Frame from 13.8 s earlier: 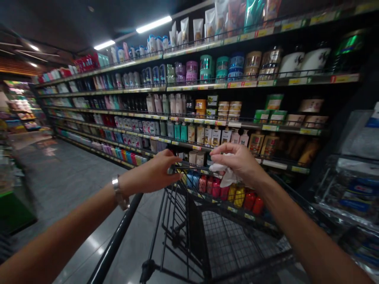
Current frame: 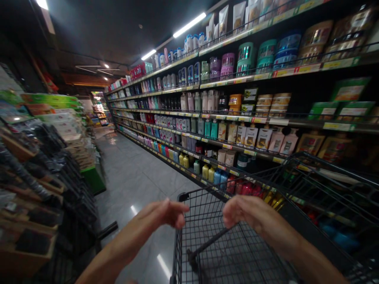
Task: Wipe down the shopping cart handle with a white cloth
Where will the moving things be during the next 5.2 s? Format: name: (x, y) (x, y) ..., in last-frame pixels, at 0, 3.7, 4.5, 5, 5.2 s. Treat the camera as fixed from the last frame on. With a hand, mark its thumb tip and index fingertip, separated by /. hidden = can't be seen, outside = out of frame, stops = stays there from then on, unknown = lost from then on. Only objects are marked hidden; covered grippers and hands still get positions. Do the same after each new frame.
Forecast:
black wire shopping cart: (261, 233) (261, 233) (253, 238) (245, 242) (241, 245)
white cloth: hidden (181, 269) (178, 214) (178, 273) outside
right hand: (234, 196)/(227, 218) (184, 269)/(176, 264) (180, 216)/(176, 217) (177, 273)/outside outside

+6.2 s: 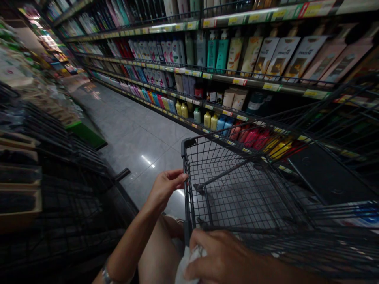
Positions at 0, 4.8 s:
black wire shopping cart: (264, 193) (272, 182)
white cloth: (189, 266) (188, 192)
left hand: (190, 177)/(188, 174) (182, 181)/(179, 173)
right hand: (199, 283)/(184, 280) (185, 192)/(190, 186)

